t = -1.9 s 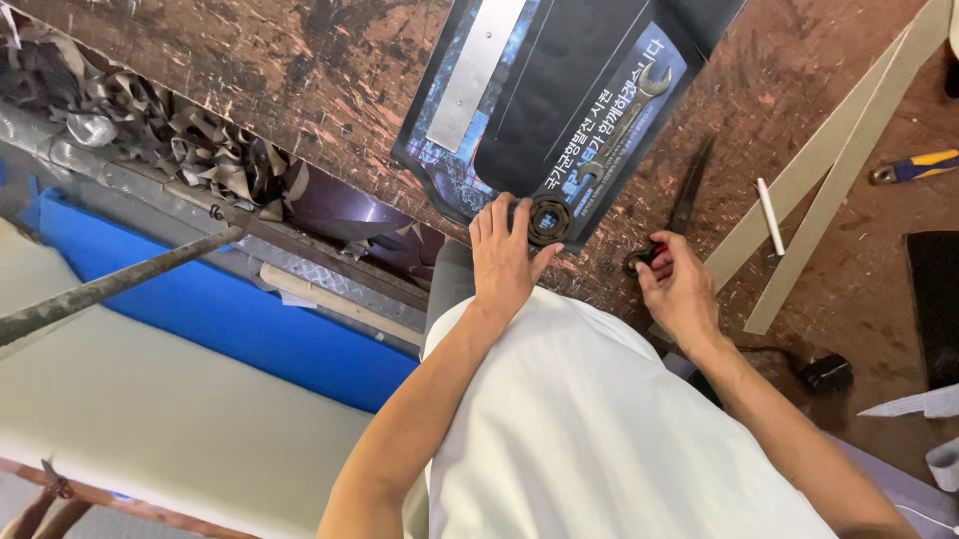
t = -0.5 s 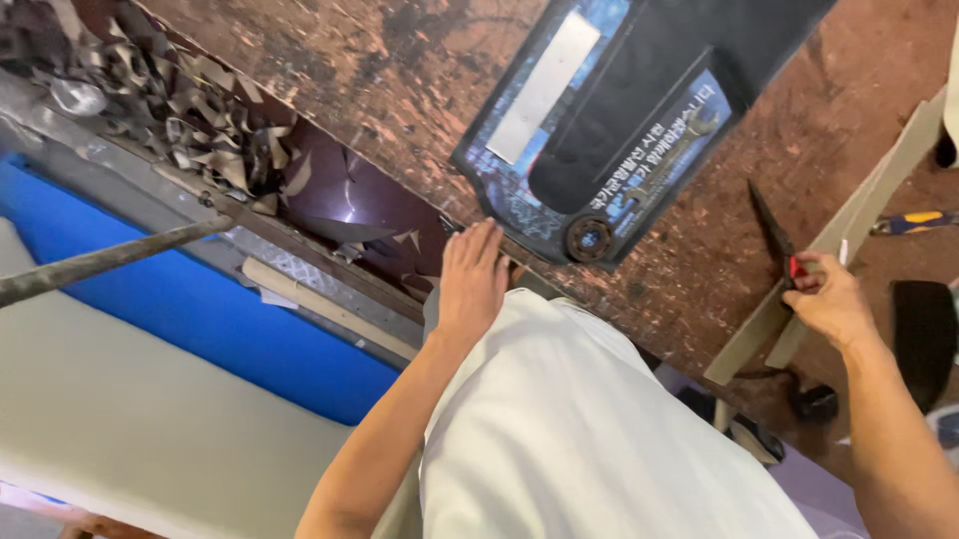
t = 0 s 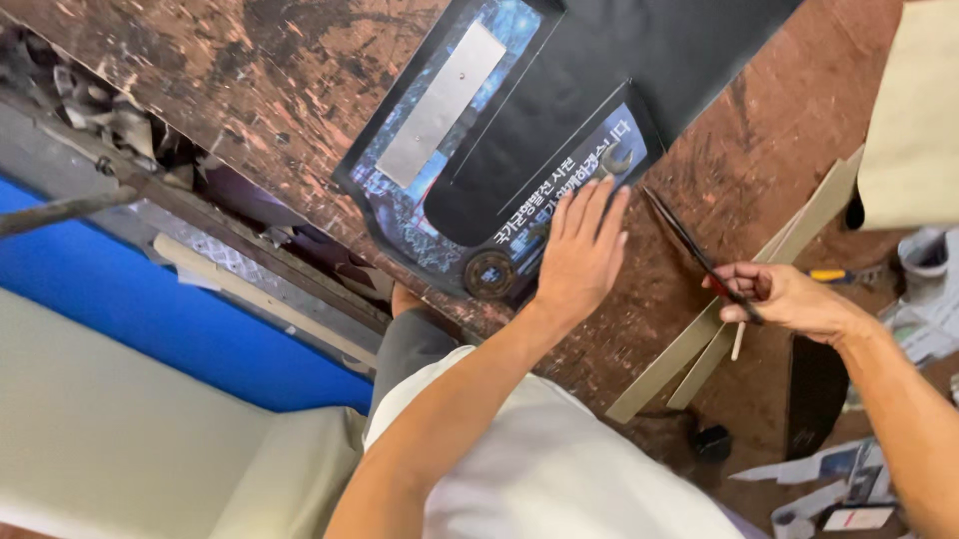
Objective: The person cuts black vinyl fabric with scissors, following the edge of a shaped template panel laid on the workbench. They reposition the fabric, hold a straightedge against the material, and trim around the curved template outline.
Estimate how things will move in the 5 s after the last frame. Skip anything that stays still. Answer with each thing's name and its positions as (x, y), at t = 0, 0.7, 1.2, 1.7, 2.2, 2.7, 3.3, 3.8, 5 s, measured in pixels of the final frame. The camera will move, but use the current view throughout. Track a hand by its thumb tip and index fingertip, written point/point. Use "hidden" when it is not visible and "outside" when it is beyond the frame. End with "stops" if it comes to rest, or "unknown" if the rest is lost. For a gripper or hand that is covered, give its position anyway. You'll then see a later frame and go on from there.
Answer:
large scissors with red and black handles: (704, 264) (757, 68) (746, 36) (745, 32) (746, 29) (732, 42) (712, 58) (695, 73) (656, 112)
left hand: (619, 235)/(617, 189) (642, 178)/(639, 134) (646, 178)/(646, 132) stops
right hand: (726, 316)/(711, 283) (828, 87)/(768, 89) (783, 74)/(727, 67) (776, 84)/(721, 71) (772, 95)/(719, 78) (765, 102)/(713, 80) (763, 103)/(711, 78) (753, 107)/(700, 81) (742, 111)/(691, 103)

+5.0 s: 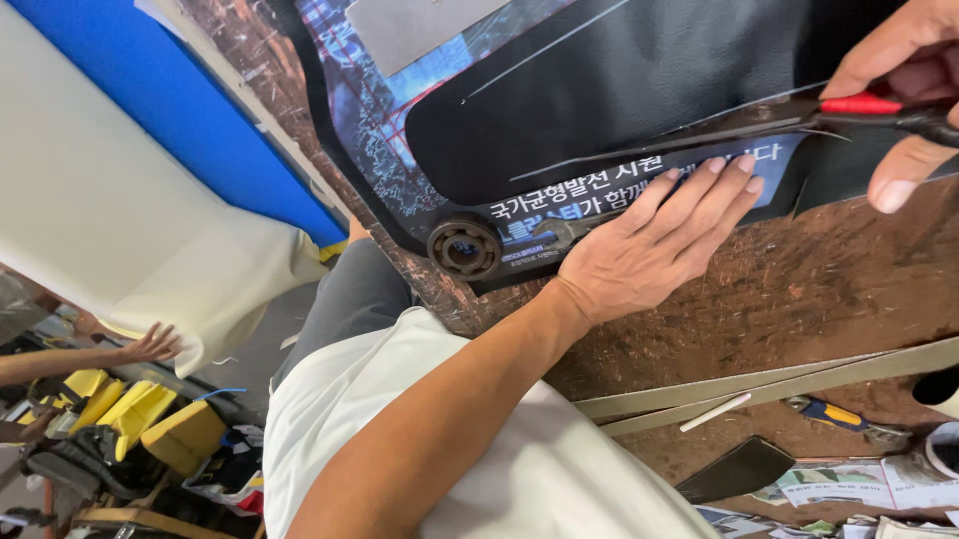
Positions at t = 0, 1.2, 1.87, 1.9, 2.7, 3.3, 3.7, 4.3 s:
large scissors with red and black handles: (779, 120) (740, 135) (739, 121) (738, 119) (722, 126) (710, 133) (700, 140) (684, 154)
left hand: (699, 242)/(740, 183) (705, 243)/(745, 189) (533, 289)/(542, 240) (515, 285)/(513, 232) (479, 291)/(444, 234) (482, 292)/(445, 224) (485, 300)/(441, 226) (479, 304)/(442, 226)
right hand: (888, 192)/(834, 133) (833, 208)/(792, 149) (836, 183)/(792, 132) (836, 182)/(790, 132) (806, 193)/(770, 136) (790, 203)/(760, 145) (778, 211)/(750, 149) (745, 221)/(725, 163)

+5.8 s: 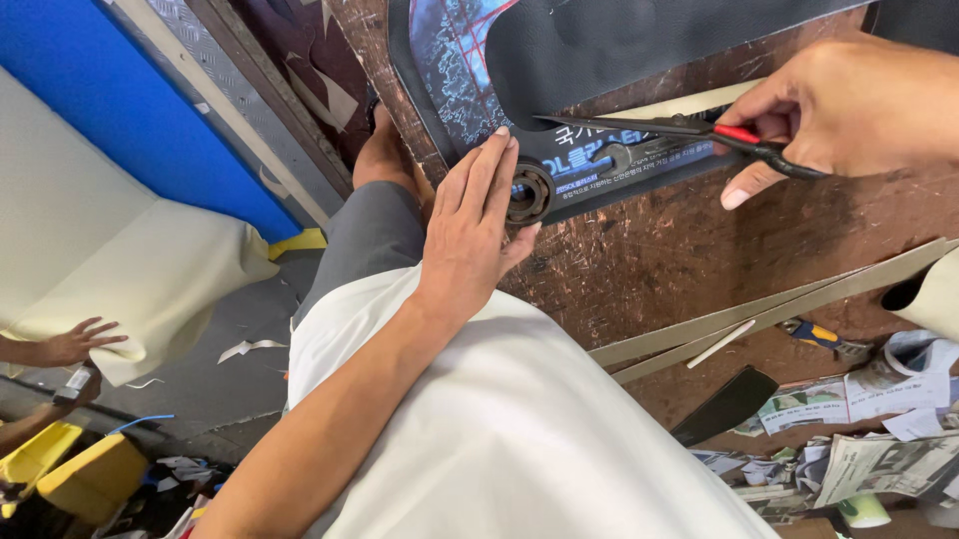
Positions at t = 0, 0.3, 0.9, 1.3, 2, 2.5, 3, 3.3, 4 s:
large scissors with red and black handles: (683, 129) (673, 141) (652, 170) (631, 187) (602, 199) (581, 204) (568, 204) (559, 203) (541, 199)
left hand: (526, 229)/(510, 143) (518, 228)/(505, 145) (510, 234)/(499, 150) (504, 237)/(496, 156) (500, 237)/(494, 157) (500, 240)/(493, 155) (479, 169)/(451, 80) (472, 168)/(447, 77) (468, 166)/(444, 76)
right hand: (741, 207)/(739, 148) (723, 221)/(728, 162) (672, 252)/(691, 204) (648, 269)/(660, 230) (609, 280)/(626, 247) (579, 287)/(594, 256) (559, 288)/(579, 260) (545, 287)/(565, 260) (523, 281)/(541, 255)

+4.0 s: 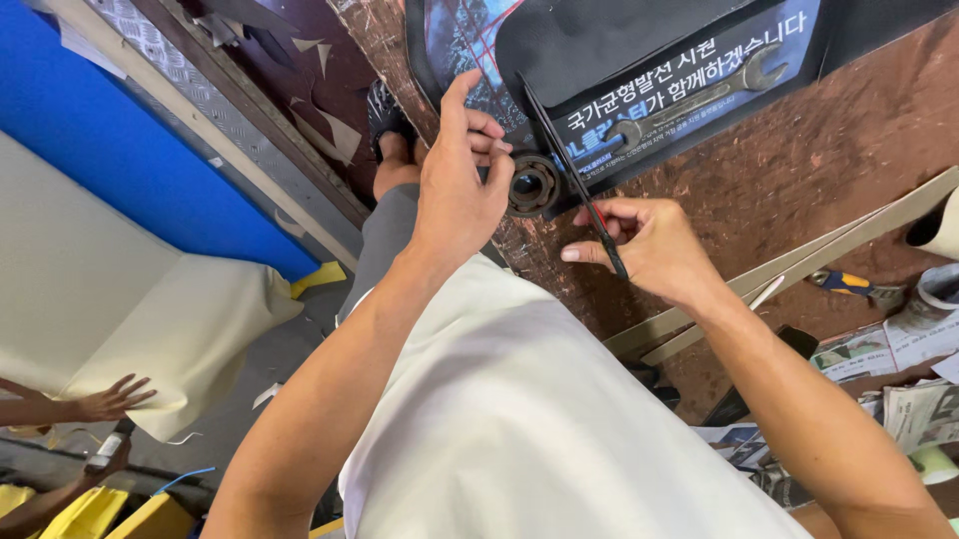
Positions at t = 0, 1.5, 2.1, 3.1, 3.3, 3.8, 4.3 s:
large scissors with red and black handles: (574, 177) (527, 175) (492, 179) (391, 189) (369, 182) (333, 169) (305, 149)
left hand: (503, 154)/(474, 73) (474, 148)/(458, 79) (443, 144)/(441, 89) (352, 156)/(372, 119) (334, 149)/(357, 119) (294, 137)/(331, 118) (257, 117)/(310, 112)
right hand: (568, 256)/(579, 231) (502, 256)/(516, 240) (457, 252)/(471, 240) (330, 246)/(350, 238) (303, 235)/(325, 229) (252, 214)/(280, 213) (210, 181)/(244, 185)

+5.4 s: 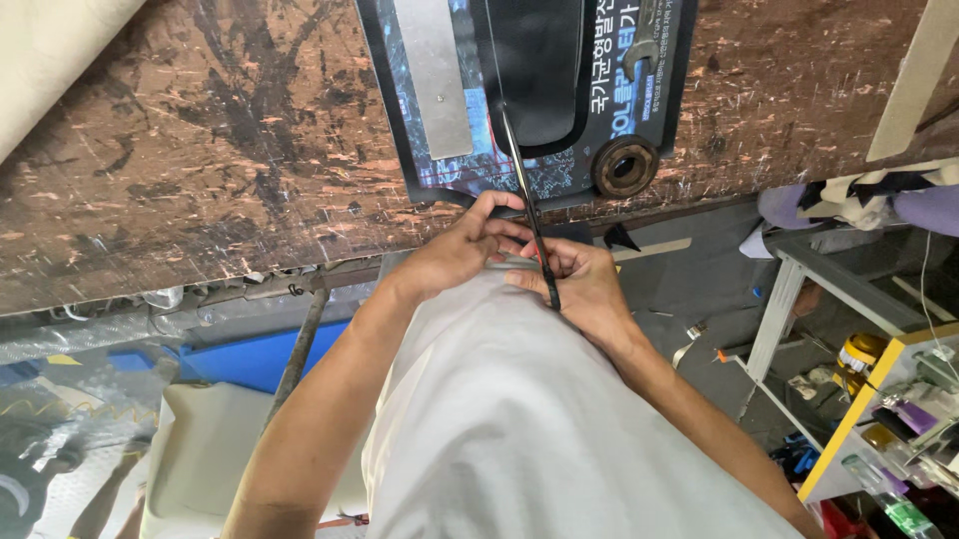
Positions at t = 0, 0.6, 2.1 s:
large scissors with red and black handles: (529, 205) (528, 198) (523, 157)
right hand: (512, 277)/(521, 257) (508, 267)/(517, 246) (499, 227)/(506, 208)

